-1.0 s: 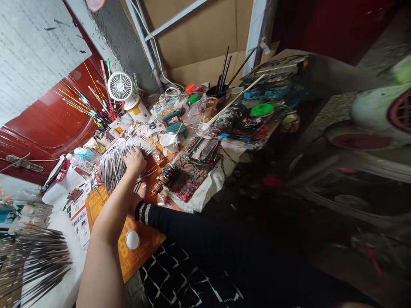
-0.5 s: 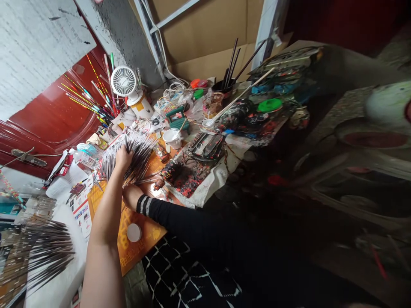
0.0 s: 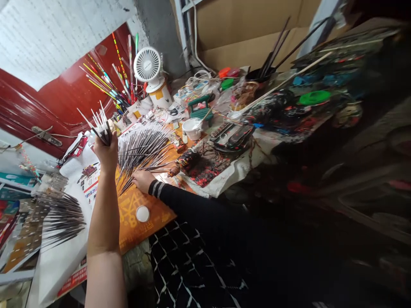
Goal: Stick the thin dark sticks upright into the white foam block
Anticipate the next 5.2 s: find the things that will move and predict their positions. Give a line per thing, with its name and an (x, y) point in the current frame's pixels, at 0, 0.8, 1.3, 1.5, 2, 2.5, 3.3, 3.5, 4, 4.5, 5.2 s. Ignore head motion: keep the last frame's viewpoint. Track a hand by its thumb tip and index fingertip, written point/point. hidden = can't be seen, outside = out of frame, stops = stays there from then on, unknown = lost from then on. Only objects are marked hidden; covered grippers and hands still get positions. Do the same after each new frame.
bunch of thin dark sticks: (103, 131) (137, 183) (109, 185) (113, 177) (137, 172) (150, 163) (143, 167) (135, 174) (129, 168) (124, 170) (129, 168)
white foam block: (64, 240) (64, 240) (64, 240) (64, 240) (64, 240) (66, 252) (69, 237) (73, 237) stops
left hand: (114, 132)/(111, 134) (136, 187)/(131, 183) (115, 186)/(117, 193) (122, 179)/(122, 183) (140, 180)/(134, 168) (86, 257)/(83, 251) (92, 230)/(83, 232) (104, 211)/(97, 202) (128, 169)/(108, 148) (127, 172)/(118, 159) (131, 168)/(131, 163)

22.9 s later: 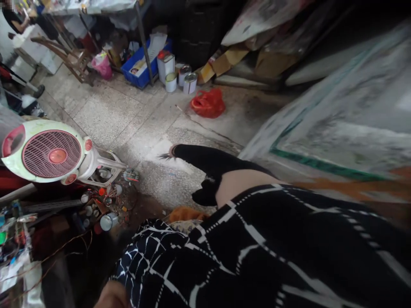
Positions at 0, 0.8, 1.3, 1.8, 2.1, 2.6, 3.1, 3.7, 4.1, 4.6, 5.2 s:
bunch of thin dark sticks: hidden (146, 170) (98, 245) outside outside outside outside outside outside outside outside

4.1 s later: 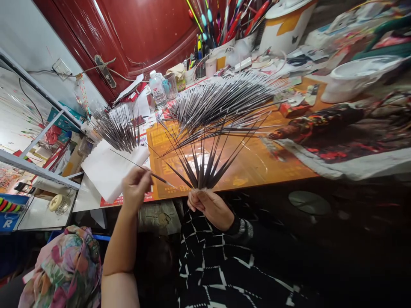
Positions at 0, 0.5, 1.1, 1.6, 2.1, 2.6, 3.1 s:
thin dark stick: (140, 167) (111, 137) (112, 139) (111, 139) (111, 138) hidden hidden
left hand: (148, 170)/(150, 172) (115, 145)/(116, 146) (117, 147)/(118, 147) (115, 147)/(116, 148) (114, 145)/(116, 146) (120, 152)/(122, 153) (170, 182)/(170, 182)

